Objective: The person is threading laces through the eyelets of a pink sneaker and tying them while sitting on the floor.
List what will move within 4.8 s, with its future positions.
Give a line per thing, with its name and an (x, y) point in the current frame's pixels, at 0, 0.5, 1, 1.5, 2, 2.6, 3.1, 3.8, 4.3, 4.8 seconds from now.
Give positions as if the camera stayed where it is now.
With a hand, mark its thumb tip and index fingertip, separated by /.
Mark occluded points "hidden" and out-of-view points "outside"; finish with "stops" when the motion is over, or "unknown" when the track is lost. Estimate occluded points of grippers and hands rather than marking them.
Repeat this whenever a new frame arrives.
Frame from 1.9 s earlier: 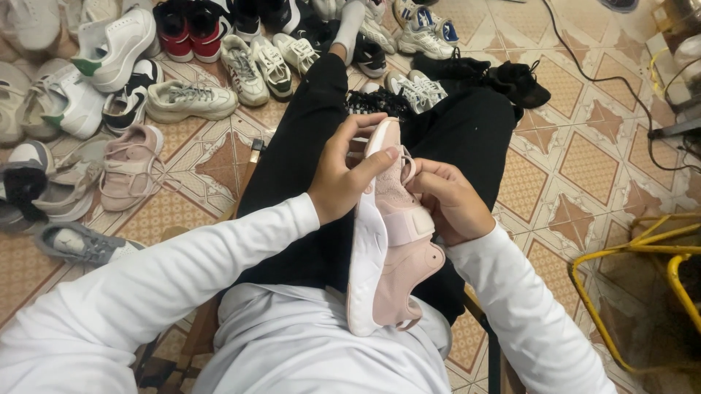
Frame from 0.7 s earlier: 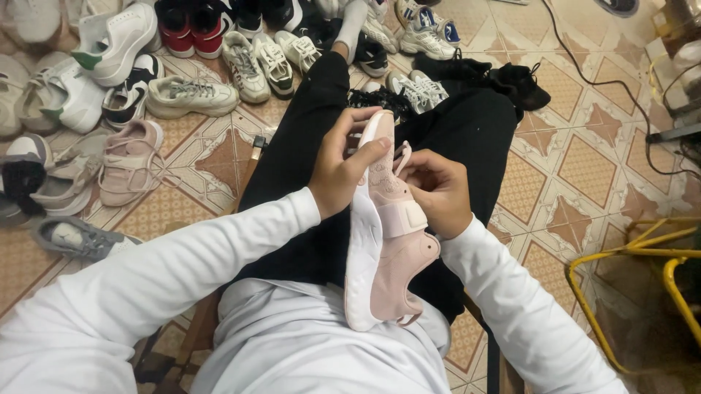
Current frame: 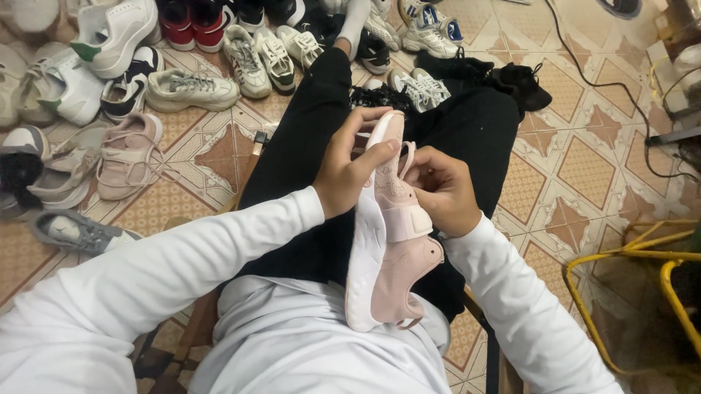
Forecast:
right hand: (394, 188)/(400, 169) (394, 184)/(399, 172) (393, 191)/(397, 180) (383, 188)/(397, 180) (389, 190)/(405, 179) (404, 198)/(407, 178) (405, 188)/(408, 171) (414, 198)/(415, 184) (413, 200)/(417, 189) (411, 200)/(412, 194)

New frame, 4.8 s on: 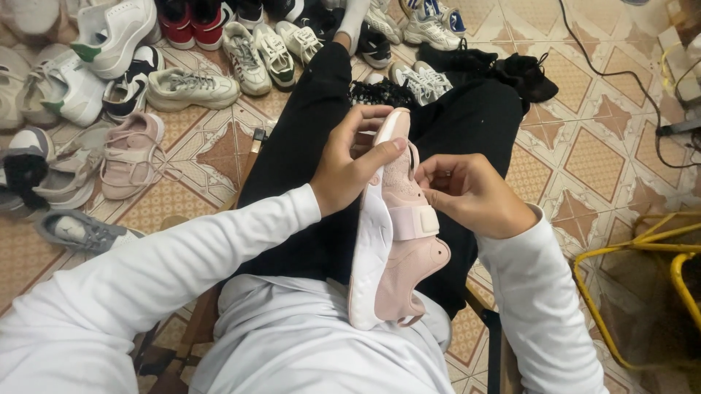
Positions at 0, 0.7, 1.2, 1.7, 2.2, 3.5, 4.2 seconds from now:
pink sneaker with strap: (394, 222) (396, 224) (395, 227) (381, 215) (370, 223) (384, 220) (389, 241)
pink shoelace: (416, 165) (421, 169) (421, 179) (406, 174) (388, 184) (410, 171) (423, 190)
left hand: (405, 142)/(395, 111) (409, 144)/(400, 110) (411, 150)/(403, 114) (380, 127)/(394, 86) (361, 139)/(389, 94) (392, 156)/(381, 103) (408, 180)/(415, 170)
right hand: (412, 197)/(413, 190) (413, 204)/(414, 200) (420, 214)/(423, 210) (413, 204)/(412, 194) (395, 201)/(403, 184) (421, 186)/(411, 181) (424, 194)/(415, 184)

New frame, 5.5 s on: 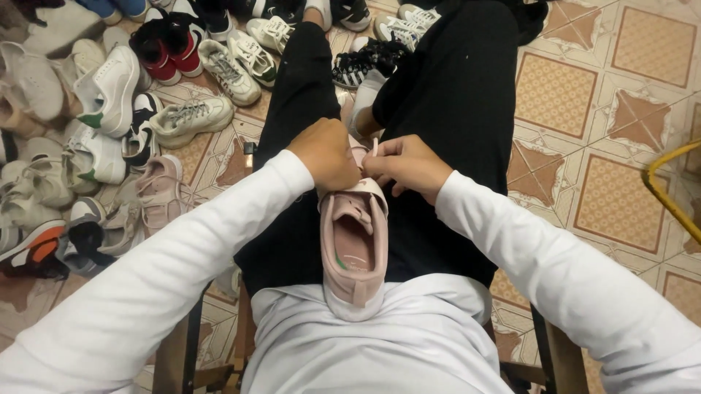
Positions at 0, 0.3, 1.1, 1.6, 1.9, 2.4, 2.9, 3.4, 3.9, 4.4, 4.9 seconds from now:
pink sneaker with strap: (354, 219) (352, 244) (358, 260) (347, 241) (342, 216) (342, 202) (335, 203) (328, 206) (322, 193) (309, 201) (307, 199)
pink shoelace: (369, 156) (371, 174) (369, 198) (366, 181) (351, 181) (351, 171) (363, 176) (352, 179) (346, 162) (330, 175) (320, 178)
left hand: (343, 170)/(341, 170) (342, 194)/(348, 197) (361, 215)/(364, 217) (343, 214)/(350, 213) (324, 207)/(331, 209) (325, 185)/(332, 190) (308, 141)/(323, 137) (335, 162)/(346, 178) (306, 162)/(309, 155) (300, 157)/(325, 117) (290, 154)/(322, 133)
right hand: (357, 168)/(368, 169) (364, 192)/(371, 186) (362, 169)/(366, 181) (377, 146)/(371, 154) (388, 133)/(380, 138) (389, 126)/(382, 126) (385, 130)/(377, 124) (366, 135)/(372, 117) (340, 196)/(340, 178) (321, 211)/(324, 201) (322, 198)/(322, 195)

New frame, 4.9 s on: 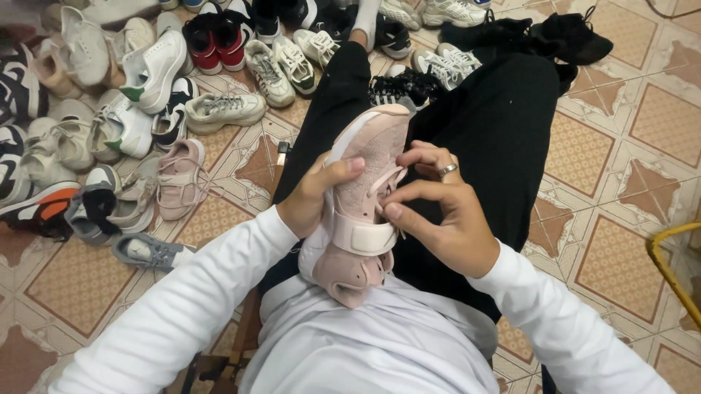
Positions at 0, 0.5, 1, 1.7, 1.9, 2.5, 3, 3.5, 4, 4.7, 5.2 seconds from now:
pink sneaker with strap: (360, 208) (358, 212) (357, 212) (351, 206) (351, 207) (335, 178) (341, 188) (348, 193) (349, 196) (353, 195) (347, 184)
pink shoelace: (386, 190) (388, 196) (385, 195) (382, 188) (381, 191) (357, 168) (361, 169) (372, 174) (372, 179) (377, 180) (374, 169)
left hand: (357, 163)/(384, 148) (357, 168)/(387, 151) (357, 170)/(382, 145) (349, 166)/(362, 131) (353, 164)/(368, 128) (311, 178)/(293, 106) (326, 180)/(310, 125) (337, 186)/(323, 129) (343, 188)/(331, 131) (350, 188)/(343, 137) (329, 170)/(326, 117)
right hand: (385, 210)/(383, 207) (394, 217)/(384, 205) (381, 208)/(386, 199) (375, 241)/(375, 216) (376, 248)/(379, 214) (384, 210)/(384, 188) (370, 215)/(372, 180) (372, 215)/(378, 184) (368, 225)/(380, 189) (368, 219)/(374, 191) (373, 198)/(372, 196)

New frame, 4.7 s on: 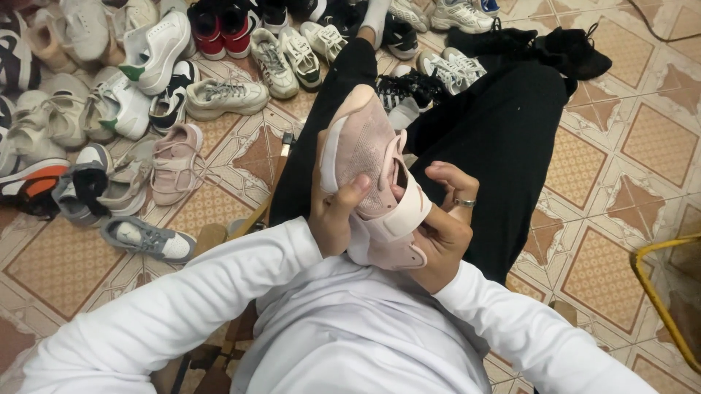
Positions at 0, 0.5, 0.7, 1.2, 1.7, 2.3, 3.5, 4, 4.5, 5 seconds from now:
pink sneaker with strap: (371, 187) (364, 177) (349, 156) (209, 75) (226, 81) (348, 164) (362, 170) (342, 160) (331, 152) (315, 140)
pink shoelace: (394, 175) (391, 164) (396, 203) (397, 215) (390, 223) (368, 247) (406, 243) (378, 237) (384, 230) (393, 210)
left hand: (370, 180)/(365, 130) (348, 161)/(348, 109) (335, 133)/(331, 79) (116, 23)/outside (165, 76)/(179, 5) (362, 200)/(317, 96) (360, 174)/(352, 99) (337, 165)/(320, 85) (312, 155)/(302, 75) (282, 118)/(291, 77)
right hand: (383, 212)/(391, 186) (389, 192)/(387, 191) (397, 210)/(393, 207) (500, 327)/(499, 325) unknown

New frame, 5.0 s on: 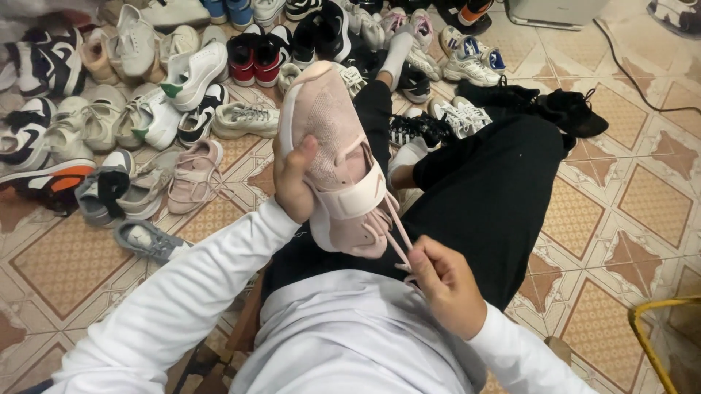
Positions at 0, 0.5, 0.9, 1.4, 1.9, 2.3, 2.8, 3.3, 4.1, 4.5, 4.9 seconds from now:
pink sneaker with strap: (335, 166) (340, 173) (373, 206) (369, 218) (374, 225) (381, 232) (379, 231) (364, 249) (366, 249) (365, 255) (362, 253)
pink shoelace: (400, 239) (394, 246) (395, 269) (385, 275) (392, 275) (403, 273) (399, 269) (385, 274) (440, 246) (540, 187) (405, 277)
left hand: (309, 144)/(320, 109) (303, 138)/(324, 112) (363, 155)/(384, 160) (358, 157)/(386, 160) (358, 164)/(391, 163) (375, 183)/(407, 172) (388, 186)/(413, 168) (406, 198)/(421, 205) (416, 205)/(403, 200) (426, 217)/(411, 210) (427, 199)/(424, 214)
right hand: (412, 253)/(410, 272) (403, 273)/(401, 293) (394, 285)/(397, 304) (377, 315)/(382, 325) (396, 303)/(400, 309) (405, 270)/(398, 237) (407, 268)/(391, 238) (394, 267)/(399, 246) (485, 214)/(480, 207) (686, 138)/outside (447, 141)/(454, 117)

